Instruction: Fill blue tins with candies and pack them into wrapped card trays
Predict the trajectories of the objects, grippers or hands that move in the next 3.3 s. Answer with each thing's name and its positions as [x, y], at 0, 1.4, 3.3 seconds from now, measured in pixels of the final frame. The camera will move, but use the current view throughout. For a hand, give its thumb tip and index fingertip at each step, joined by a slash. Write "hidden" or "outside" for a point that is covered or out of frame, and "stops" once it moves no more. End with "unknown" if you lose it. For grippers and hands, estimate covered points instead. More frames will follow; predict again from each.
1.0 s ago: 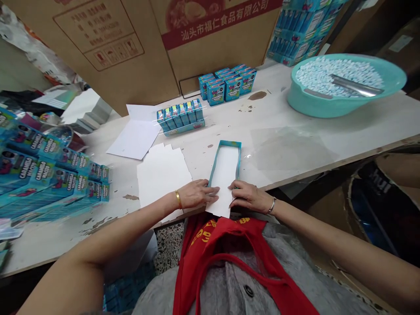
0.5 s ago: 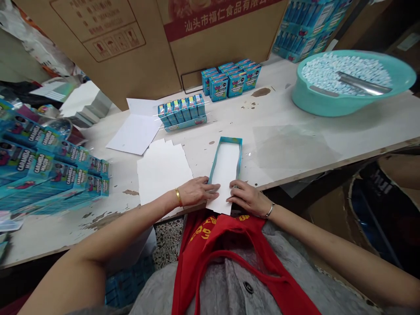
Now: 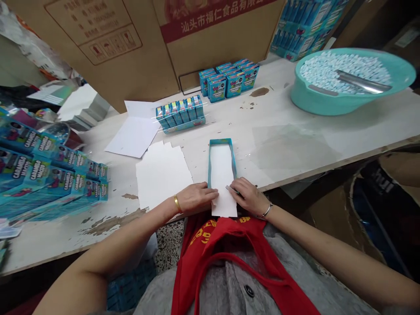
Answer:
blue and white card tray: [222, 174] [219, 164] hidden
bunch of three blue candy tins: [215, 87] [215, 87] [207, 83]
left hand: [212, 202]/[216, 199] [225, 193]/[223, 190] [210, 88]/[206, 61]

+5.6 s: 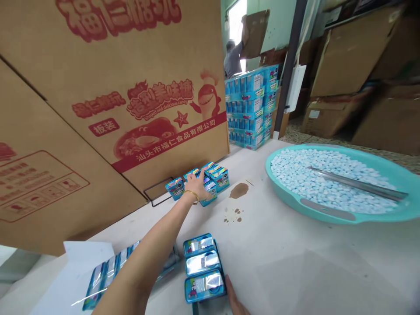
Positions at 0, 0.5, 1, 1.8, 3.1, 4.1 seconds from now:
blue and white card tray: hidden [218, 293] outside [214, 303] [214, 303] [216, 310]
bunch of three blue candy tins: [204, 188] outside outside outside outside outside
clear plastic sleeve: [322, 284] [322, 284] [322, 284] outside outside outside
left hand: [213, 200]/[203, 170] outside/[150, 282] outside outside/[233, 314] outside [187, 301]/[206, 293]

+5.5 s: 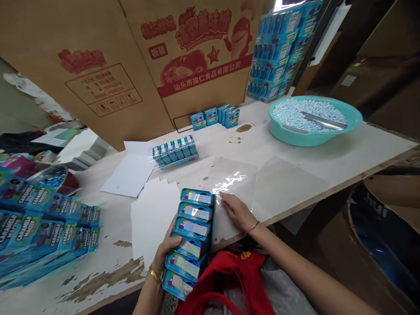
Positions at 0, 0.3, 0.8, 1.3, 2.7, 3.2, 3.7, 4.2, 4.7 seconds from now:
blue and white card tray: [192, 245] [206, 244] [214, 245] [213, 240] [208, 222] stops
bunch of three blue candy tins: [195, 213] [216, 214] [224, 218] [223, 215] [217, 199] stops
bunch of three blue candy tins: [183, 267] [200, 265] [205, 265] [206, 260] [203, 234] stops
clear plastic sleeve: [235, 192] [234, 186] [234, 183] [235, 181] [223, 168] [225, 165] [223, 163] [232, 165] [224, 175]
left hand: [180, 237]/[185, 216] [203, 236]/[203, 207] [211, 241]/[208, 207] [208, 235]/[209, 205] [209, 180]/[209, 184] [208, 181]/[207, 189] [206, 186]/[206, 189] [206, 186]/[207, 187] [201, 192]/[205, 190]
right hand: [225, 203]/[217, 197] [228, 195]/[219, 191] [228, 195]/[220, 189] [226, 202]/[220, 197] [237, 185]/[234, 189] [231, 191]/[231, 198] [235, 193]/[235, 186] [237, 196]/[237, 202] [232, 205]/[233, 215]

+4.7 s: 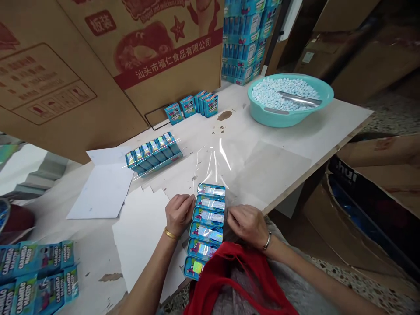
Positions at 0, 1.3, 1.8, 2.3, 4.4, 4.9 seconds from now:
blue and white card tray: [206, 233] [200, 251] [193, 249] [200, 263] [150, 159] [157, 157]
bunch of three blue candy tins: [210, 204] [196, 215] [181, 217] [179, 238] [124, 153] [132, 151]
bunch of three blue candy tins: [203, 250] [202, 271] [199, 267] [214, 278] [152, 140] [161, 137]
clear plastic sleeve: [215, 175] [199, 218] [188, 230] [196, 253] [141, 148] [148, 146]
blue and white foldable card tray blank: [142, 238] [142, 238] [142, 238] [142, 238] [142, 238] [160, 242]
left hand: [194, 201]/[197, 198] [186, 265]/[186, 274] [183, 273]/[186, 277] unknown
right hand: [230, 209]/[233, 218] [227, 252]/[233, 256] [222, 250]/[221, 251] [250, 265]/[252, 273] [155, 134]/[163, 123] [197, 251]/[190, 238]

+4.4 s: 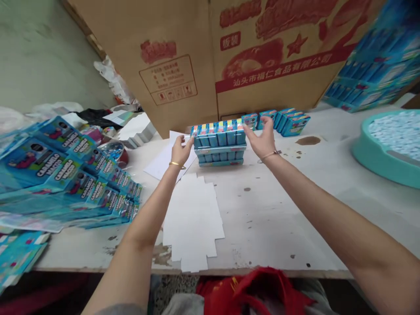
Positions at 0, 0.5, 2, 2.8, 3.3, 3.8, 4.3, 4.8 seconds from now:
blue and white foldable card tray blank: [192, 219] [197, 220] [251, 231] [255, 225] [257, 223] [254, 219] [252, 218] [249, 212]
left hand: [194, 139]/[188, 139] [195, 282]/[200, 251] [226, 273]/[235, 269] [261, 262]/[256, 261] [269, 283]/[259, 268] [255, 254]/[257, 235] [252, 267]/[253, 238] [257, 259]/[267, 232]
right hand: [242, 129]/[251, 122] [233, 246]/[229, 233] [287, 272]/[278, 272] [281, 275]/[270, 266] [288, 280]/[276, 267] [276, 271]/[261, 253] [270, 264]/[263, 262] [270, 262]/[259, 255]

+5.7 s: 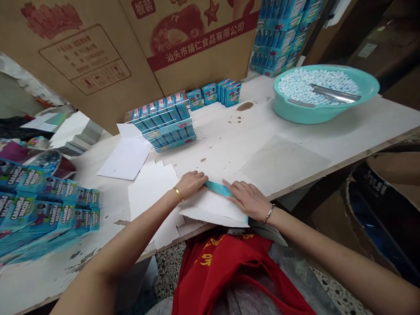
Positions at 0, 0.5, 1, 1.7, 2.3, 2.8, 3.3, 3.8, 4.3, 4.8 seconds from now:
blue and white foldable card tray blank: [214, 204] [215, 206] [216, 196] [218, 191] [217, 191] [215, 194] [214, 183] [216, 189] [215, 186] [213, 179]
left hand: [204, 186]/[205, 183] [209, 188]/[210, 187] [214, 212]/[215, 190] [215, 214]/[214, 204] [211, 205]/[213, 204] [202, 186]/[205, 184] [201, 186]/[202, 180] [205, 215]/[205, 217] [215, 211]/[213, 206] [212, 200]/[206, 181]
right hand: [228, 197]/[223, 185] [230, 188]/[227, 190] [229, 178]/[224, 180] [231, 200]/[229, 201] [226, 203]/[233, 202] [228, 205]/[231, 204] [217, 214]/[213, 205] [222, 208]/[221, 209] [233, 220]/[222, 205] [226, 208]/[219, 198]

